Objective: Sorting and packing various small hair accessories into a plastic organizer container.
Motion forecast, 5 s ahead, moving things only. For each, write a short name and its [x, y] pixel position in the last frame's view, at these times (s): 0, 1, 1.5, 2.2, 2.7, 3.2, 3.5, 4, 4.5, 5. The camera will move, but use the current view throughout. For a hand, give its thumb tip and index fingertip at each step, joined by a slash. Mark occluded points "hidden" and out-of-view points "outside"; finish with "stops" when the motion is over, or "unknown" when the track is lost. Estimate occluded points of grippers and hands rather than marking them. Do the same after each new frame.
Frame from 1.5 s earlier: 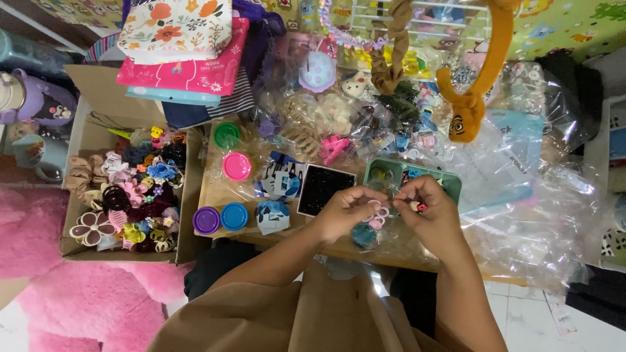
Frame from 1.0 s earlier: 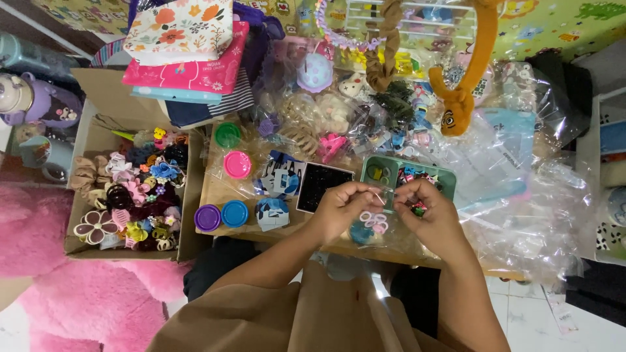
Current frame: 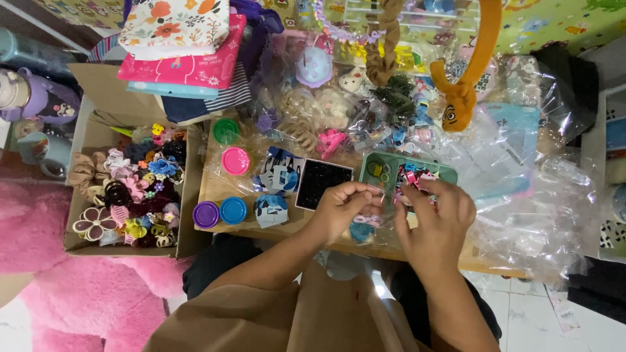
clear bag of pink and white hair ties: [370, 215] [375, 220] [377, 223] [359, 203] [364, 230] [364, 233] [366, 234] [369, 233] [366, 237] [372, 262]
left hand: [369, 196]/[376, 193] [374, 213]/[378, 214] [374, 215]/[384, 207] [336, 192]/[350, 186] [346, 209]/[361, 206] [344, 216]/[360, 215] [345, 219]/[363, 217] [350, 222]/[367, 219] [349, 218]/[367, 216] [359, 252]/[373, 256]
right hand: [402, 202]/[404, 192] [389, 208]/[389, 210] [394, 208]/[394, 214] [460, 228]/[459, 230] [372, 269]/[370, 274] [390, 251]/[394, 254] [397, 250]/[407, 253] [396, 272]/[391, 275] [403, 248]/[389, 244] [397, 243]/[386, 236]

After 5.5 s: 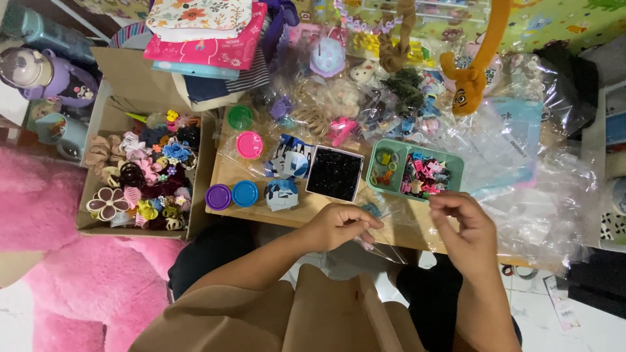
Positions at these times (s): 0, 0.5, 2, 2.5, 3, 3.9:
clear bag of pink and white hair ties: [381, 242] [382, 239] [374, 238] [327, 187] [346, 198] [349, 201]
left hand: [368, 225]/[381, 228] [366, 228]/[379, 231] [362, 226]/[375, 228] [319, 172]/[329, 168] [340, 183]/[352, 181] [339, 183]/[352, 181]
right hand: [434, 211]/[433, 198] [405, 219]/[404, 217] [393, 221]/[394, 208] [396, 224]/[396, 226] [355, 252]/[353, 251] [373, 227]/[371, 223]

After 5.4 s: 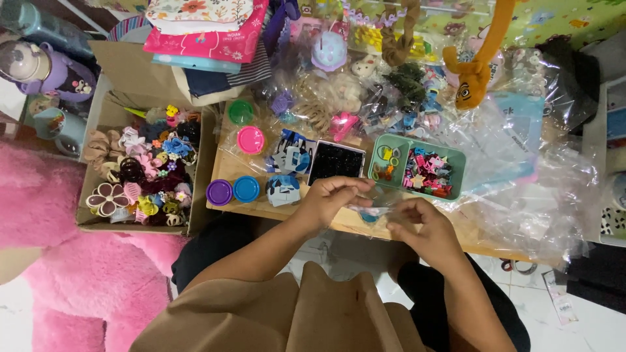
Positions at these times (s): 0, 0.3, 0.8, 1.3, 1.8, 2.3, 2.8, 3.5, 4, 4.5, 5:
clear bag of pink and white hair ties: [374, 204] [373, 208] [375, 212] [378, 208] [380, 210] [383, 213] [385, 214] [382, 212] [381, 209] stops
left hand: [354, 190]/[367, 188] [355, 187]/[368, 185] [363, 197]/[368, 189] [365, 192]/[367, 185] [369, 193]/[371, 185] [362, 195]/[370, 198] [363, 196]/[375, 200] [351, 200]/[374, 201] [373, 206]/[383, 191] [372, 201]/[382, 195] [371, 197]/[381, 193]
right hand: [384, 226]/[396, 209] [383, 218]/[385, 199] [390, 201]/[388, 196] [393, 201]/[394, 194] [400, 198]/[401, 191] [408, 205]/[405, 202] [413, 200]/[405, 202] [405, 209]/[406, 201] [400, 206]/[401, 200] [402, 211]/[409, 184] [395, 207]/[398, 203]

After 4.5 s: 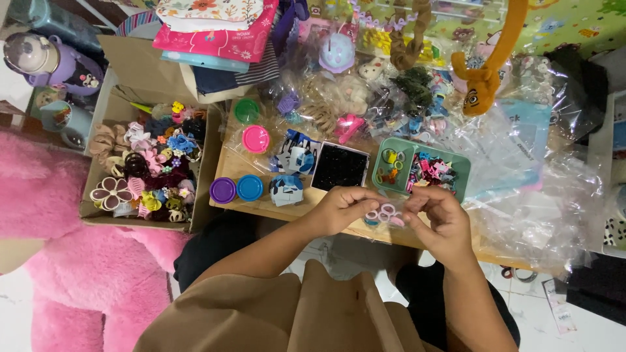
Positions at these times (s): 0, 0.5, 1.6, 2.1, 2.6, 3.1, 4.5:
clear bag of pink and white hair ties: [385, 213] [383, 210] [386, 202] [386, 207] [382, 199] [381, 194] [378, 190]
left hand: [377, 203]/[387, 198] [376, 199]/[386, 195] [376, 205]/[381, 191] [379, 202]/[384, 190] [372, 179]/[381, 184] [373, 179]/[378, 180] [372, 187]/[373, 175]
right hand: [406, 215]/[415, 188] [399, 210]/[402, 207] [392, 215]/[401, 210] [404, 193]/[395, 202] [415, 190]/[405, 207] [397, 188]/[396, 195] [384, 201]/[387, 194]

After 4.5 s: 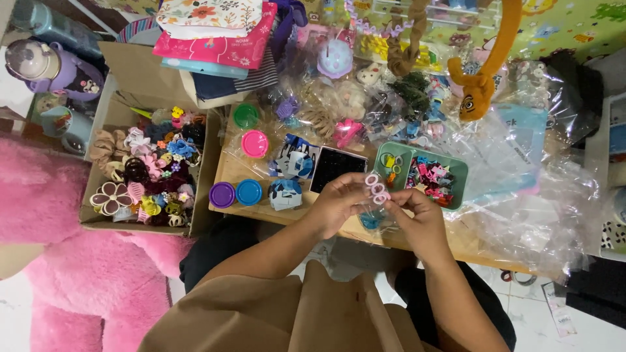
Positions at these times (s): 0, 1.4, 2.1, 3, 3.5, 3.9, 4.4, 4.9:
clear bag of pink and white hair ties: [377, 194] [379, 201] [379, 201] [415, 123] [408, 87] stops
left hand: [371, 190]/[371, 179] [371, 189]/[374, 180] [376, 199]/[376, 186] [377, 167]/[382, 157] [380, 168]/[386, 158] [387, 177]/[394, 168] [414, 212]/[420, 203] [418, 219]/[425, 212]
right hand: [382, 204]/[385, 198] [378, 205]/[382, 201] [384, 203]/[388, 195] [418, 131]/[428, 132] [403, 120]/[416, 108] [401, 136]/[406, 129] [456, 173]/[464, 166] [447, 239]/[455, 226]

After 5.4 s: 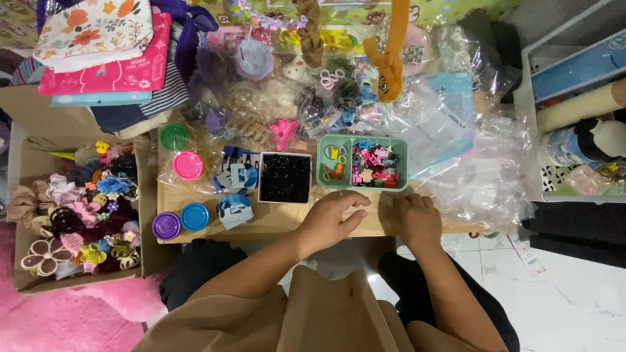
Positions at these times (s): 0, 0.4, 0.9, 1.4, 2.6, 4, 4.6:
small empty clear plastic bag: hidden [421, 203] [385, 190] [359, 181] [340, 194] [344, 196] [342, 202]
left hand: [362, 213]/[368, 203] [363, 213]/[369, 200] [371, 209]/[370, 186] [340, 189]/[342, 184] [333, 187]/[337, 181] [340, 190]/[341, 183] [334, 190]/[334, 182]
right hand: [405, 216]/[402, 206] [413, 206]/[413, 204] [393, 193]/[387, 195] [373, 178]/[377, 158] [343, 181]/[344, 181] [352, 176]/[350, 180] [344, 190]/[344, 181]

